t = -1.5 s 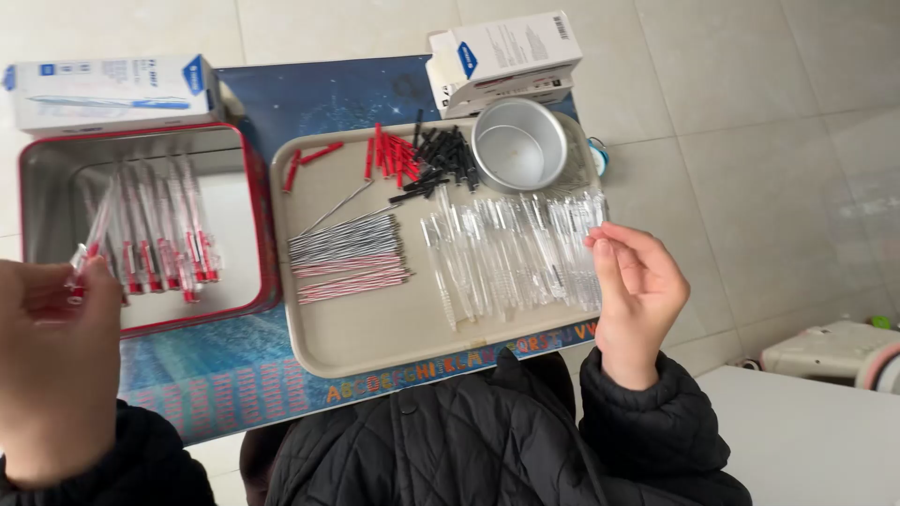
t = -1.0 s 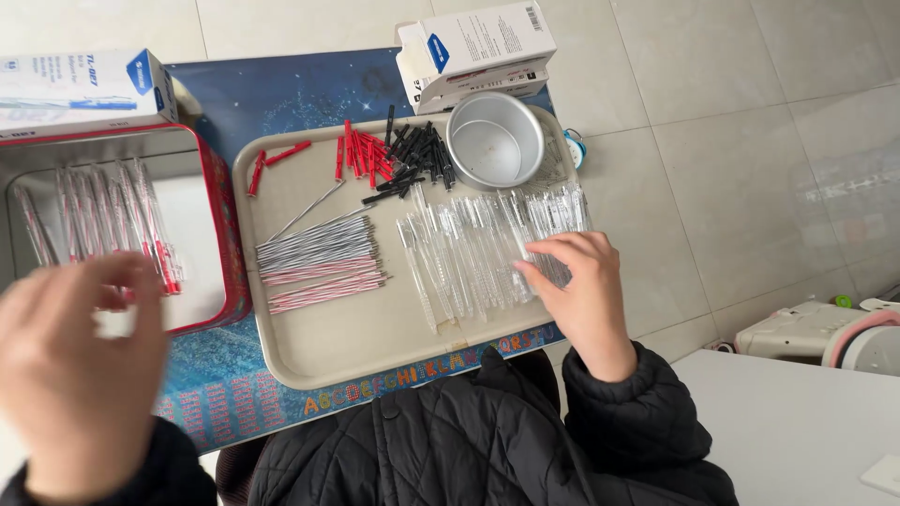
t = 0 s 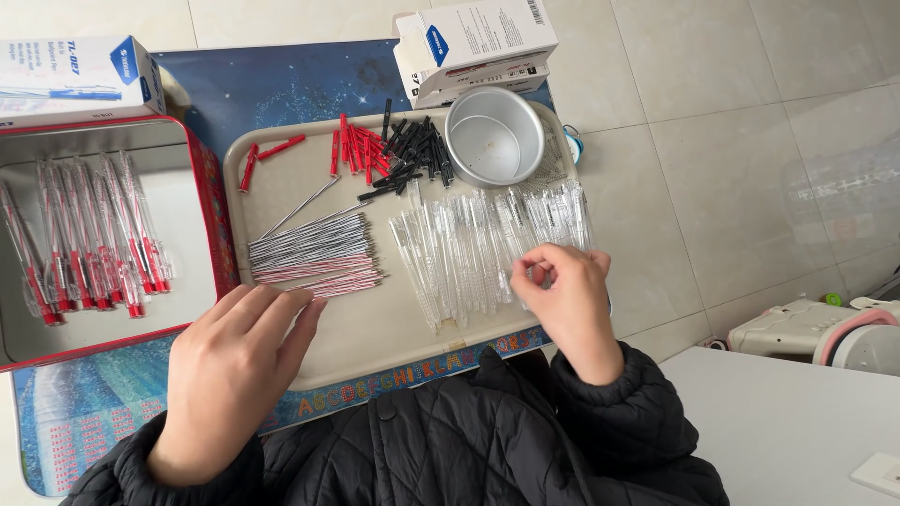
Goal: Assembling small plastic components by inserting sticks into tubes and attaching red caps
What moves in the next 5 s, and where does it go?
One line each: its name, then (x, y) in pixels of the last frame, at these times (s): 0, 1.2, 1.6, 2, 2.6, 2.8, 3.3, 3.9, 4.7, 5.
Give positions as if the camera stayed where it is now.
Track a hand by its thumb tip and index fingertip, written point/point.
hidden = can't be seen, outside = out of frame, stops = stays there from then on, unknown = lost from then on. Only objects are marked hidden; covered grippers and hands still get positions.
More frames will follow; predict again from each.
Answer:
clear plastic pen tubes: hidden (544, 265) (549, 265) (608, 230) (526, 257) (525, 259) (553, 256) (632, 243) (616, 249) (489, 272)
left hand: (318, 300)/(303, 312) (296, 290)/(295, 290) (291, 288)/(290, 292) (320, 273)/(321, 268) (334, 282)/(325, 282) (334, 283)/(326, 281) (353, 302)/(344, 290) (448, 305)/(437, 271) (453, 309)/(447, 289) (325, 281)/(315, 269)
right hand: (517, 267)/(525, 276) (542, 280)/(538, 278) (538, 281)/(536, 279) (595, 237)/(585, 252) (502, 250)/(510, 246) (497, 253)/(510, 253) (549, 254)/(544, 256) (626, 242)/(618, 264) (613, 259)/(587, 267) (470, 283)/(491, 289)

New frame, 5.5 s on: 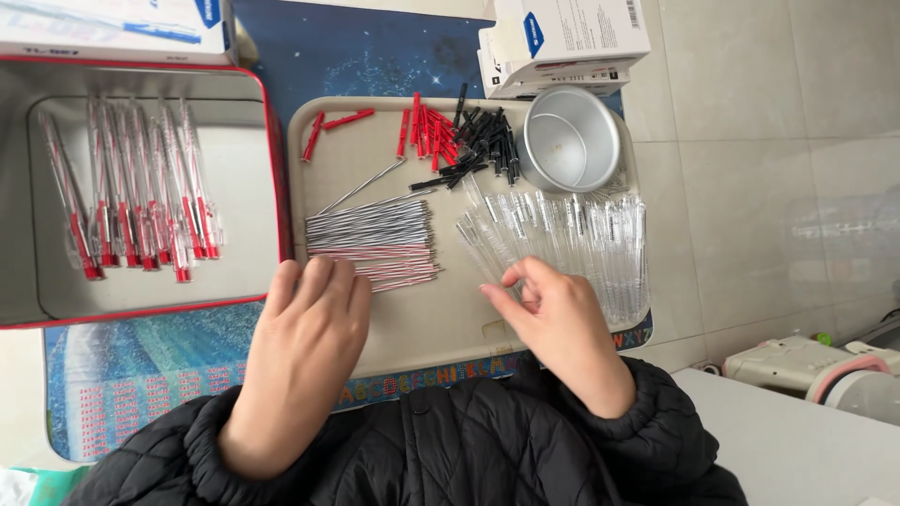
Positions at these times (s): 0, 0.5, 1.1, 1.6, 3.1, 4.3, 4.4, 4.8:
clear plastic pen tube: (509, 278) (611, 280) (548, 290) (542, 291) (534, 295) (571, 310) (561, 301) (554, 326)
red striped refill stick: hidden (395, 285) (471, 388) (499, 365) hidden hidden hidden hidden
red plastic cap: (347, 119) (347, 119) (347, 119) (347, 119) (580, 438) (523, 377) (538, 385) (499, 350)
left hand: (349, 299)/(351, 302) (352, 293)/(347, 300) (421, 415)/(418, 412) (442, 394)/(451, 370) (529, 470)/(534, 442) (502, 398)/(487, 386) (514, 402)/(504, 398) (491, 394)/(502, 353)
right hand: (488, 293)/(513, 296) (615, 277)/(590, 296) (561, 284)/(541, 285) (555, 286)/(534, 285) (557, 289)/(537, 285) (573, 312)/(556, 303) (568, 302)/(547, 293) (550, 303)/(528, 301)

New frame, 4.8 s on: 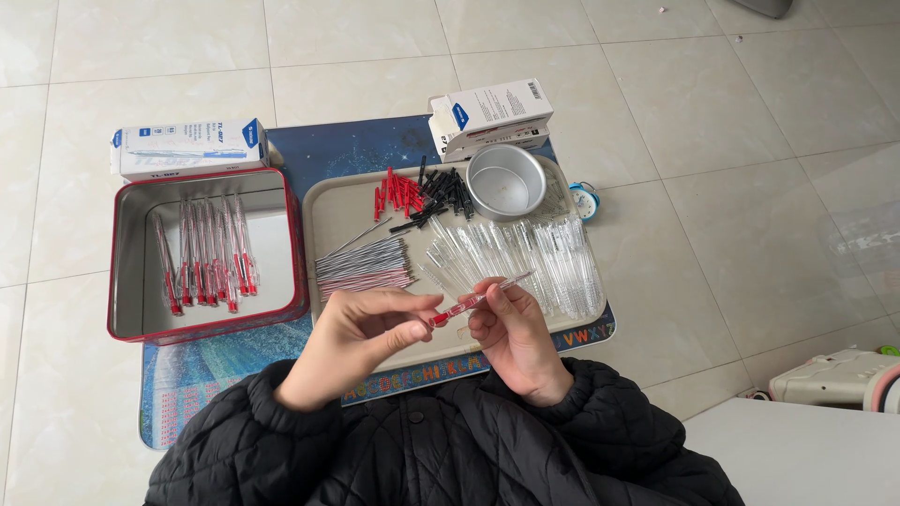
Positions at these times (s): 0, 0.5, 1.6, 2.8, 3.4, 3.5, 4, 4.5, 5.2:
red striped refill stick: hidden hidden hidden (407, 324) (412, 314) (422, 305) hidden hidden hidden
red plastic cap: hidden hidden hidden hidden hidden hidden hidden (408, 232) (438, 277)
left hand: (428, 333)/(434, 304) (445, 326)/(449, 299) (291, 302)/(295, 297) (361, 360)/(352, 362) (364, 342)/(359, 344) (395, 326)/(393, 321) (383, 221)/(372, 213) (387, 232)/(387, 230) (418, 280)/(422, 274)
right hand: (493, 288)/(479, 291) (475, 301)/(467, 298) (447, 305)/(456, 306) (491, 274)/(481, 272) (487, 278)/(477, 276) (488, 278)/(475, 277) (510, 271)/(495, 267) (505, 272)/(490, 262) (494, 278)/(481, 266)

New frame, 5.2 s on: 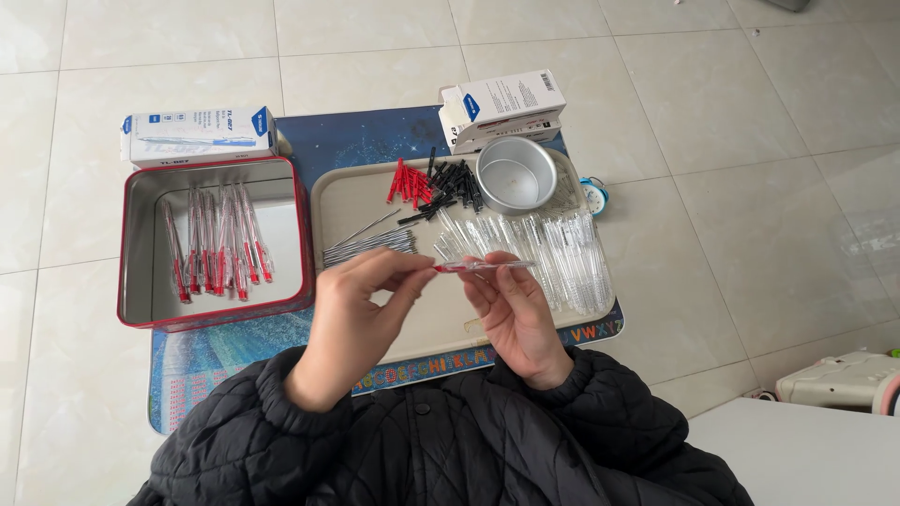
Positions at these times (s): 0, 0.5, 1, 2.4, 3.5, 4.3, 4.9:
clear plastic pen tube: (489, 266) (471, 296) (471, 267) (471, 287) (467, 300) (202, 237) hidden
red plastic cap: (449, 267) (426, 314) (436, 268) (398, 321) (424, 320) (188, 271) hidden
left hand: (428, 270)/(433, 264) (459, 326)/(471, 281) (435, 280)/(439, 257) (369, 337)/(348, 344) (414, 338)/(416, 308) (200, 257)/(182, 279) (357, 297)/(367, 282)
right hand: (503, 270)/(491, 258) (488, 293)/(471, 286) (489, 273)/(475, 261) (488, 285)/(472, 277) (473, 305)/(458, 302) (498, 269)/(498, 261) (545, 251)/(540, 245)

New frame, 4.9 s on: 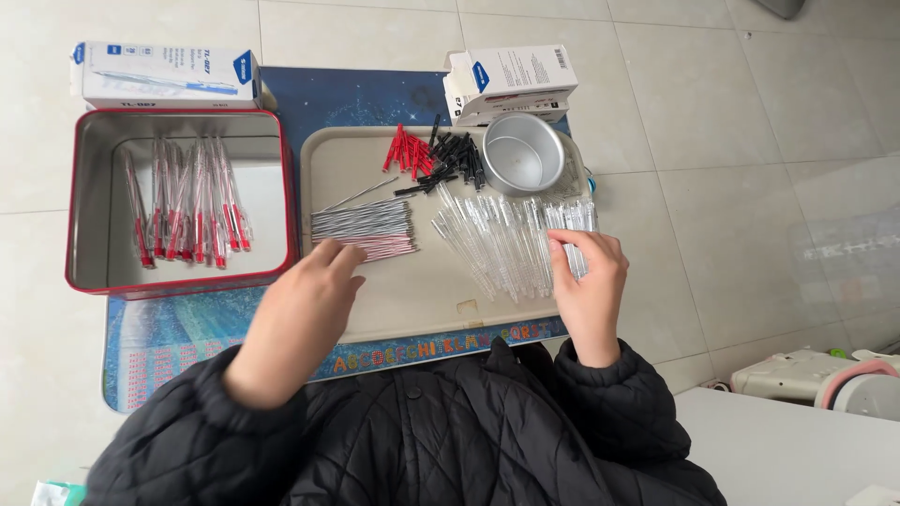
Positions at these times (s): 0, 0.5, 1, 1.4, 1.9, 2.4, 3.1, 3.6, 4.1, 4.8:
clear plastic pen tube: hidden hidden hidden (544, 242) (486, 274) (479, 274) (495, 254) (497, 256) (486, 265) (482, 271)
red striped refill stick: hidden hidden (377, 257) (379, 238) (420, 268) (427, 271) hidden hidden hidden hidden
left hand: (354, 276)/(365, 260) (329, 270)/(330, 271) (326, 267)/(330, 269) (334, 260)/(331, 263) (358, 251)/(374, 244) (380, 250)/(383, 259) (448, 196)/(442, 159) (372, 170)/(378, 171) (427, 259)/(430, 259) (446, 271)/(450, 261)
right hand: (555, 241)/(550, 234) (593, 249)/(594, 243) (546, 256)/(550, 257) (535, 249)/(545, 254) (489, 290)/(490, 273) (482, 289)/(490, 280) (489, 280)/(506, 249) (493, 275)/(498, 258) (491, 280)/(492, 266) (486, 281)/(484, 268)

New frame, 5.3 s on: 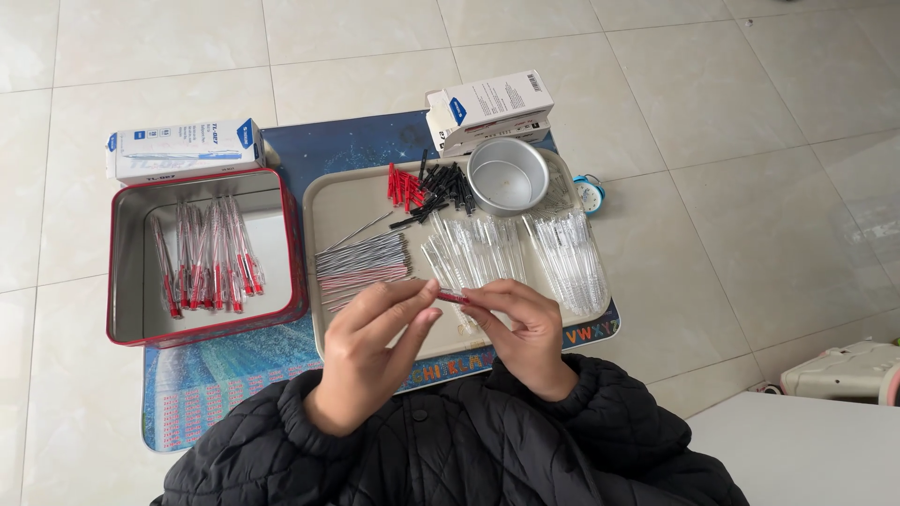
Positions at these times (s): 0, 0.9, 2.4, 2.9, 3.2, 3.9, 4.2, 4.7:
clear plastic pen tube: (467, 301) (175, 255) hidden hidden hidden hidden hidden hidden
red plastic cap: (450, 297) (160, 287) hidden hidden hidden hidden hidden hidden
clear plastic pen tube: hidden hidden (537, 280) (517, 271) (487, 276) (471, 296) (467, 295) (507, 274)
red striped refill stick: hidden (368, 293) (382, 299) (381, 303) (389, 284) (419, 304) hidden hidden
left hand: (435, 311)/(436, 290) (158, 286)/(155, 292) (341, 320)/(341, 315) (347, 334)/(348, 327) (353, 310)/(349, 308) (371, 318)/(378, 311) (462, 331)/(452, 256) (403, 200)/(393, 202)
right hand: (462, 310)/(463, 293) (579, 242)/(575, 237) (523, 281)/(517, 279) (511, 282)/(506, 246) (495, 295)/(472, 282) (484, 303)/(460, 278) (473, 304)/(461, 291) (499, 287)/(494, 264)

